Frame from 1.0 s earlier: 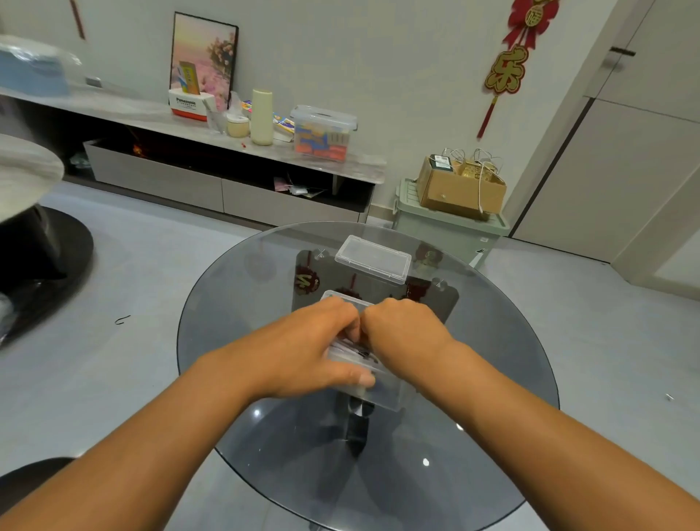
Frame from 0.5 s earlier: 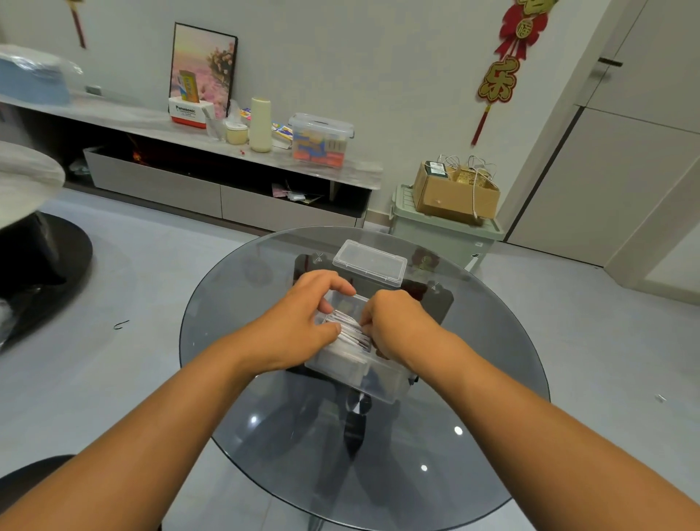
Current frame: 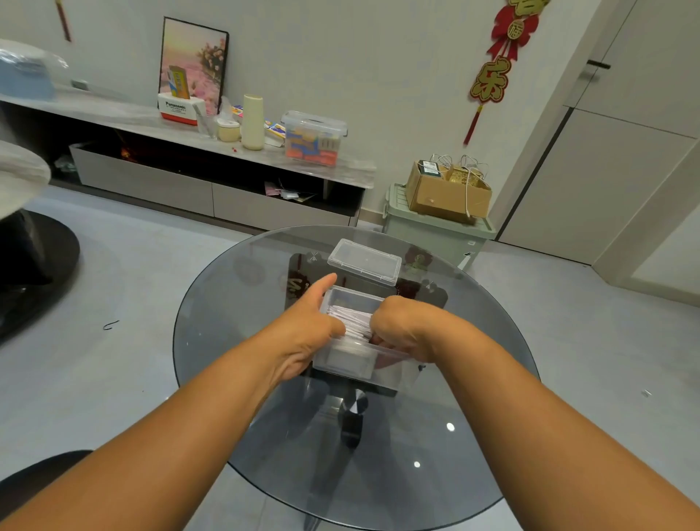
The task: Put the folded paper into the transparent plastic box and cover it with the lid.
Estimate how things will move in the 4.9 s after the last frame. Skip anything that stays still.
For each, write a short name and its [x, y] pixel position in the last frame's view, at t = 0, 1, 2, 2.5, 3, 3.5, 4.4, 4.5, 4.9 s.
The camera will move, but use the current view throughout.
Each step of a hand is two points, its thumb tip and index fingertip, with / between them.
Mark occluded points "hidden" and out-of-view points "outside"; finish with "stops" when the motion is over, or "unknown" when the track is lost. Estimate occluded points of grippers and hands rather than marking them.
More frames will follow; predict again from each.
transparent plastic box: [364, 339] [367, 338] [380, 344] [380, 344] [380, 344] [380, 344] [378, 346] stops
transparent plastic lid: [364, 261] [364, 261] [371, 256] [381, 248] [395, 294] [389, 317] [389, 321] [390, 322] [384, 323]
stack of folded white paper: [351, 325] [360, 331] [362, 333] [362, 333] [362, 333] [362, 333] [363, 334] [363, 335] [360, 339]
left hand: [344, 335]/[338, 275] [345, 343]/[356, 301] [343, 240]/[331, 233] [345, 239]/[343, 235] [348, 300]/[342, 286] [344, 311]/[339, 298] [360, 304]/[348, 295] [358, 306]/[348, 308] [359, 316]/[350, 299]
right hand: [381, 329]/[370, 344] [386, 315]/[386, 319] [406, 265]/[405, 259] [412, 247]/[417, 258] [436, 292]/[439, 293] [425, 317]/[430, 315] [428, 316]/[430, 341] [427, 313]/[431, 334] [417, 307]/[436, 311]

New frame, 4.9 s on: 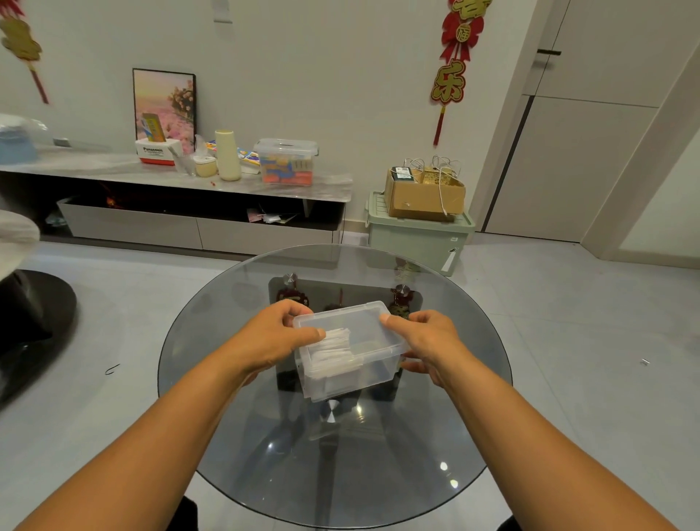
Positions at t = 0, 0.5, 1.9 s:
transparent plastic box: [349, 359] [347, 356] [349, 293]
transparent plastic lid: [349, 335] [347, 332] [349, 268]
stack of folded white paper: [331, 353] [330, 350] [337, 286]
left hand: [324, 332]/[315, 318] [320, 327]/[319, 306] [325, 256]/[317, 243]
right hand: [380, 316]/[402, 316] [375, 315]/[387, 319] [387, 271]/[387, 257]

